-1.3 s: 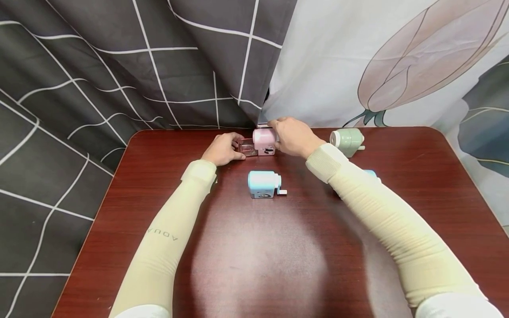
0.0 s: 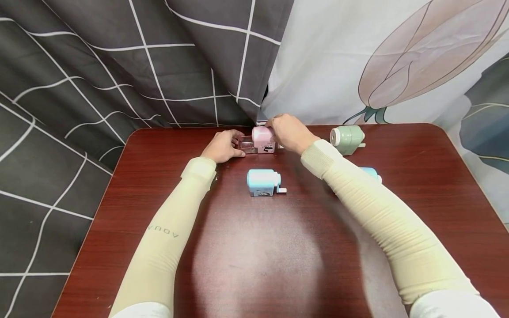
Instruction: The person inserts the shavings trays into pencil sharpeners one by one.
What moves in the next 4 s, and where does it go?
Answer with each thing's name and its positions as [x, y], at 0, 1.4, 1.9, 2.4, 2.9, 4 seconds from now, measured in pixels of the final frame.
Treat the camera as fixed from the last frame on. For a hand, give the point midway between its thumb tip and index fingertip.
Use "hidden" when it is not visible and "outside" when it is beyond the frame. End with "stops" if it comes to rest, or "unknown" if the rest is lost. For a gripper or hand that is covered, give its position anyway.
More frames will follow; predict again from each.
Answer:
left hand: [247, 145] [253, 145] [256, 144] stops

